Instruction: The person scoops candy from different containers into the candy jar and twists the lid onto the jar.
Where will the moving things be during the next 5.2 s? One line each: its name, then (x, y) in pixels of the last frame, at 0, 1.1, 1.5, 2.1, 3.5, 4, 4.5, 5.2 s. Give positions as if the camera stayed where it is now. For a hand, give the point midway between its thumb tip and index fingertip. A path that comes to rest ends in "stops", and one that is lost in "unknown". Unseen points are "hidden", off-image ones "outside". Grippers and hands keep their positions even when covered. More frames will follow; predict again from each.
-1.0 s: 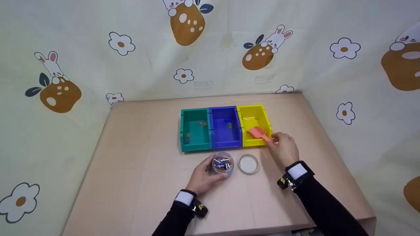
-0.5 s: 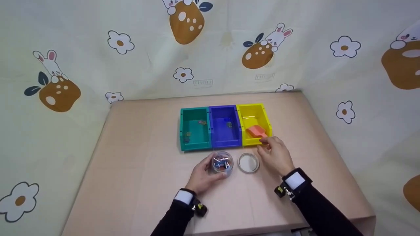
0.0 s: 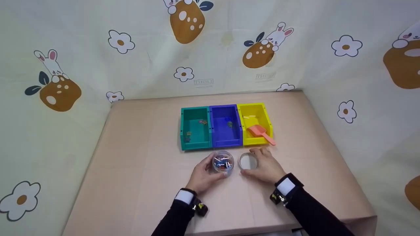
white round jar lid: (248, 162) (238, 152) (228, 153) (223, 159) stops
right hand: (243, 162) (231, 154) (227, 163) (217, 165) (218, 169) stops

